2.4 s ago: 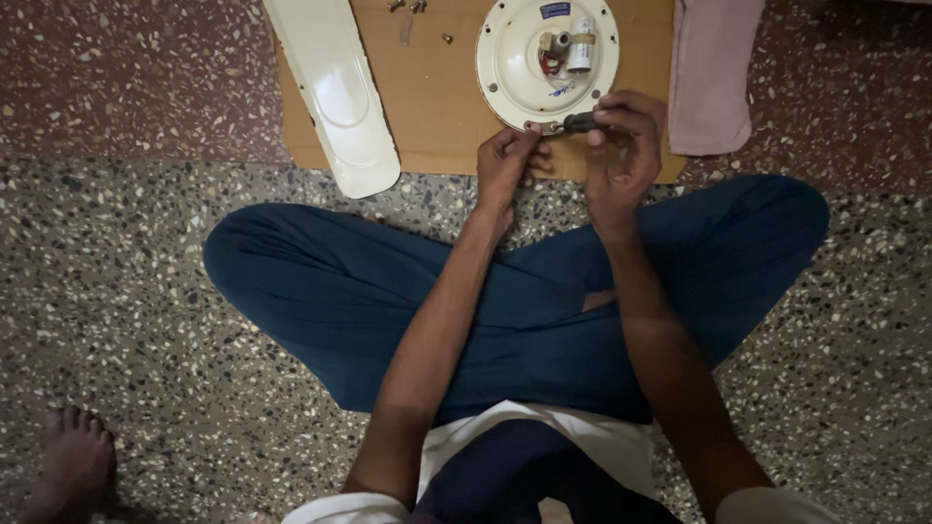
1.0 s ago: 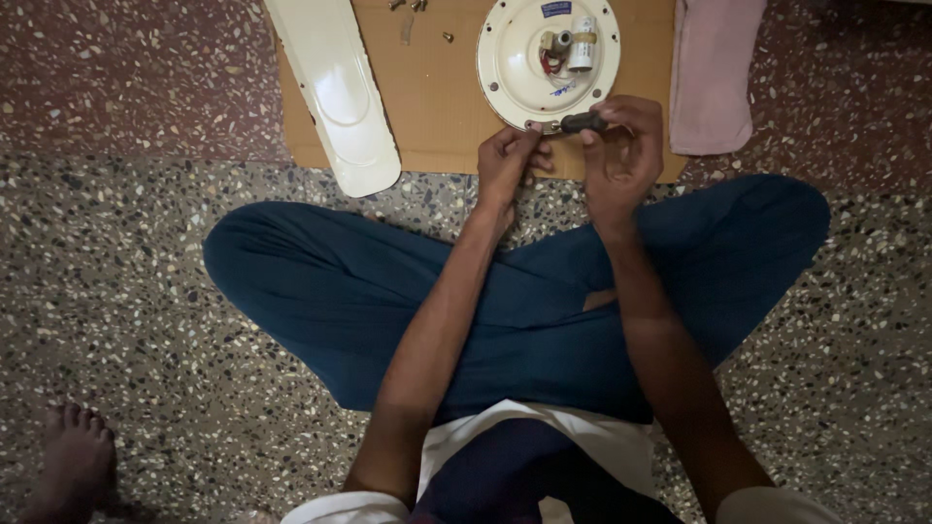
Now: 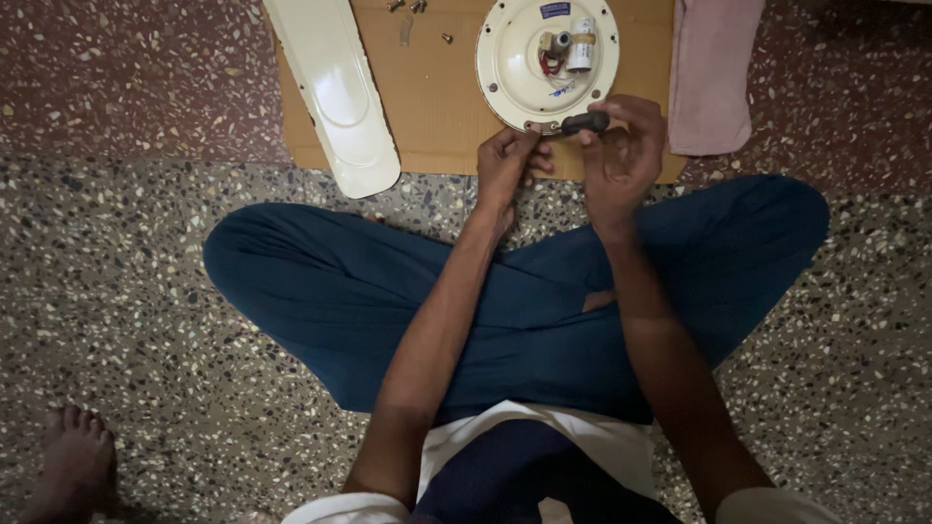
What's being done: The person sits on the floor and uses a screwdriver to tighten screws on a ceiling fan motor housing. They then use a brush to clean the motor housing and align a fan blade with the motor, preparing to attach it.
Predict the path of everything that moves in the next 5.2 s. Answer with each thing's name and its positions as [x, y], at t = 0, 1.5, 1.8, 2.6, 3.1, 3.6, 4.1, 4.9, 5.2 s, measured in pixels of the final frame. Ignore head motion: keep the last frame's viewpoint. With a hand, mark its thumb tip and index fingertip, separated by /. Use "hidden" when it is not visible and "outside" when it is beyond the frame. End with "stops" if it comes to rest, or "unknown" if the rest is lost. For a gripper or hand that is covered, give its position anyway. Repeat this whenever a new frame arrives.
black-handled screwdriver: [578, 124] [613, 122] [612, 125] [607, 120] [596, 121] [594, 103] [607, 108] [620, 120] [627, 115]
small flat metal plate: [548, 128] hidden hidden [543, 125] [543, 125] [543, 125] [543, 125] [433, 46] [441, 31]
small metal screw: hidden hidden hidden [507, 100] [444, 92] [416, 8] outside stops
left hand: [536, 127]/[541, 142] [553, 131]/[547, 122] [555, 133]/[550, 123] [511, 105]/[505, 97] [444, 92]/[444, 90] [410, 23]/[403, 11] [508, 118]/[494, 127] [424, 69]/[429, 72] [446, 109]/[447, 102]
right hand: [585, 129]/[611, 109] [628, 123]/[648, 111] [622, 122]/[644, 112] [621, 118]/[643, 105] [621, 119]/[646, 105] [621, 114]/[648, 97] [628, 110]/[657, 94] [633, 112]/[662, 96] [638, 109]/[667, 91]

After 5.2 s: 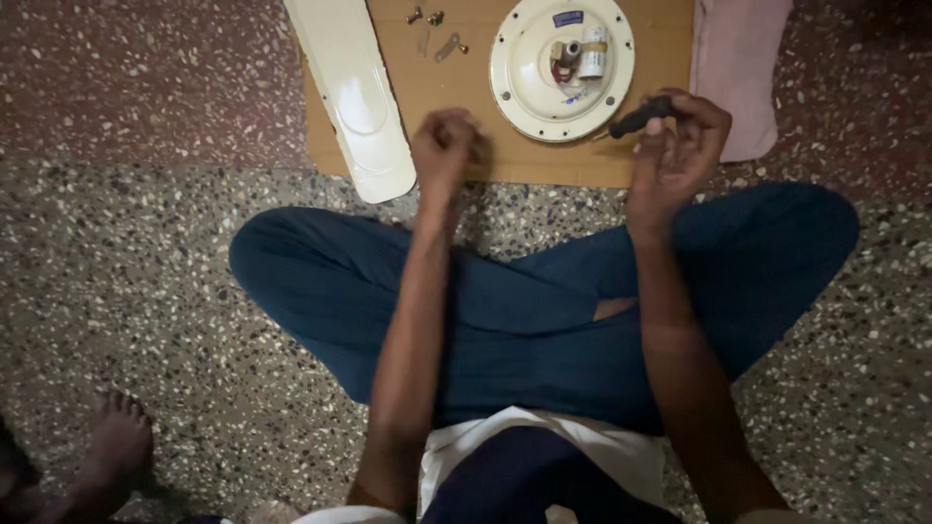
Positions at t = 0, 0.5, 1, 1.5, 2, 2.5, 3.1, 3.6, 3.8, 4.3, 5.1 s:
black-handled screwdriver: [631, 122] [680, 124] [678, 138] [637, 126] [638, 145] stops
round cream fan motor housing: [562, 67] [562, 67] [562, 67] [562, 67] [562, 67] [588, 77] [591, 62] [584, 58] [588, 55] [590, 54] [598, 54]
left hand: [465, 122]/[466, 116] [517, 159]/[520, 155] [523, 144]/[517, 152] [519, 146]/[515, 139] [520, 147]/[517, 137] [516, 100]/[518, 102] [521, 88]/[524, 88] [533, 108]/[535, 115] [555, 119]/[558, 129] [563, 124]/[563, 135] [556, 117]/[556, 129]
right hand: [652, 120]/[680, 102] [706, 116]/[740, 101] [697, 106]/[713, 86] [657, 123]/[662, 88] [651, 117]/[665, 84] [636, 131]/[656, 97] [611, 68]/[626, 44] [604, 59]/[612, 47] [610, 54]/[616, 42] [609, 51]/[621, 39] [637, 79]/[655, 32]

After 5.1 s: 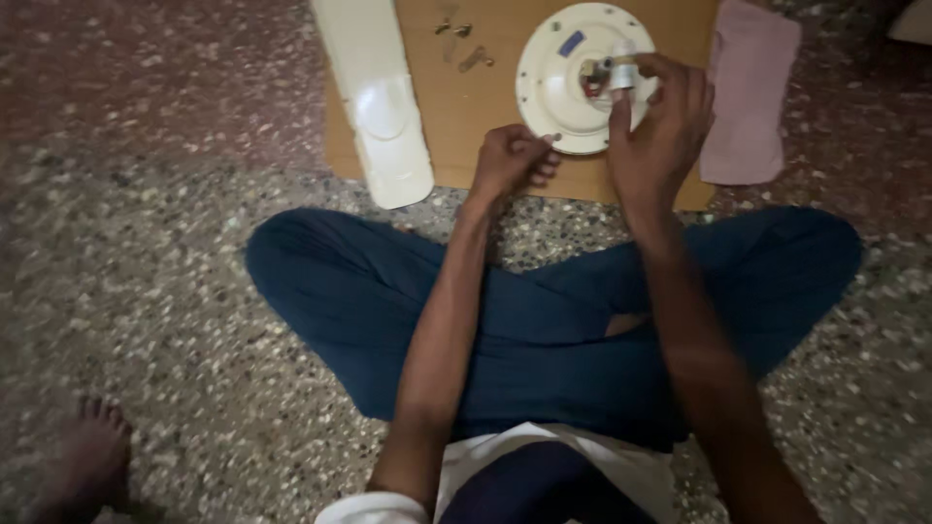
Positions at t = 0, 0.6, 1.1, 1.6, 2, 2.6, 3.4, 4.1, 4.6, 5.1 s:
round cream fan motor housing: [587, 79] [579, 80] [581, 92] [581, 92] [581, 92] [581, 92] [581, 92] [581, 92] [584, 107] [582, 104]
folded pink cloth: [748, 95] [745, 87] [749, 106] [724, 118] [703, 126] [717, 170] stops
wide paintbrush with dark handle: hidden hidden hidden hidden hidden hidden [589, 31] [575, 119] [620, 164] [724, 167]
left hand: [544, 136]/[543, 147] [525, 124]/[530, 135] [512, 146]/[519, 143] [517, 123]/[513, 125] [528, 125]/[516, 126] [500, 117]/[510, 123] [478, 122]/[499, 125] [505, 128]/[515, 131] [512, 131]/[518, 133] [525, 140]/[528, 155]
right hand: [622, 104]/[641, 62] [693, 105]/[745, 55] [765, 102]/[774, 54] [727, 123]/[724, 83] [696, 91]/[704, 63] outside [570, 101]/[582, 60] [567, 128]/[596, 93] [618, 169]/[690, 121] [722, 177]/[785, 137]

